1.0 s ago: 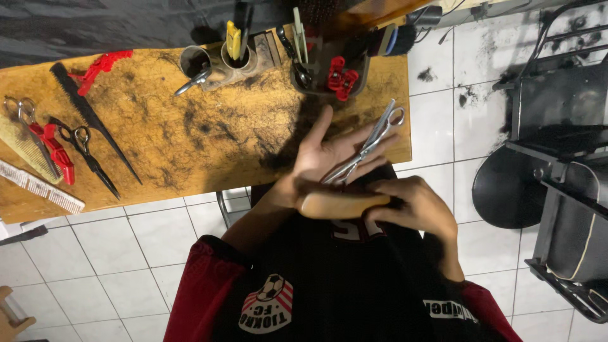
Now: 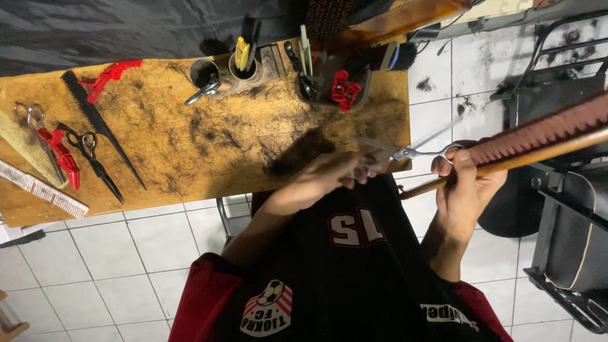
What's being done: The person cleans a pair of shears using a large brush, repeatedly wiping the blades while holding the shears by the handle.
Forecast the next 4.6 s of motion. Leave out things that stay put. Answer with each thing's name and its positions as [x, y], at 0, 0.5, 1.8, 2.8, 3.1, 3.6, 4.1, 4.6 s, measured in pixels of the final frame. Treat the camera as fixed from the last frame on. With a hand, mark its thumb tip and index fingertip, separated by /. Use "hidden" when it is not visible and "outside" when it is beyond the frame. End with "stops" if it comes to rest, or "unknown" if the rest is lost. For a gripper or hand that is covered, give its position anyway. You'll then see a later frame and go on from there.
silver thinning shears: [407, 153] [357, 167] [327, 173] [297, 164] [265, 170] [257, 179] [257, 173] [291, 160]
large wooden brush: [527, 147] [489, 156] [330, 211] [299, 202] [266, 207] [258, 217] [263, 212] [286, 209]
left hand: [365, 163]/[371, 171] [366, 181]/[373, 161] [327, 193]/[319, 164] [277, 184]/[274, 156] [230, 169]/[231, 154] [233, 164]/[234, 145] [216, 141]/[228, 137] [215, 147]/[201, 132]
right hand: [462, 153]/[463, 157] [403, 165]/[399, 166] [358, 187]/[361, 179] [328, 190]/[325, 176] [291, 199]/[293, 190] [289, 210]/[286, 195] [295, 208]/[292, 189] [317, 206]/[316, 184]

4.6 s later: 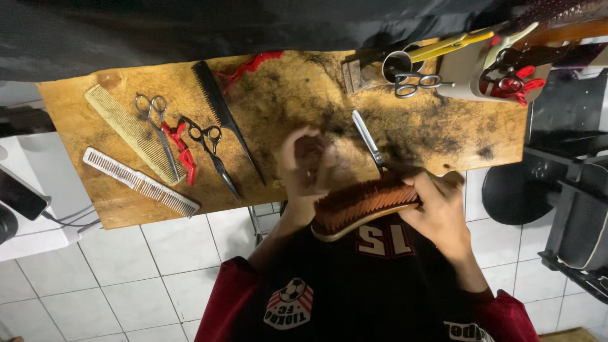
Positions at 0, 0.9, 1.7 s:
silver thinning shears: [377, 157] [340, 165] [397, 81]
large wooden brush: [372, 204] [533, 154] [504, 67]
left hand: [326, 143]/[310, 128] [365, 142]/[379, 127] [382, 86]/[402, 59]
right hand: [406, 201]/[410, 181] [448, 184]/[449, 177] [435, 100]/[461, 70]

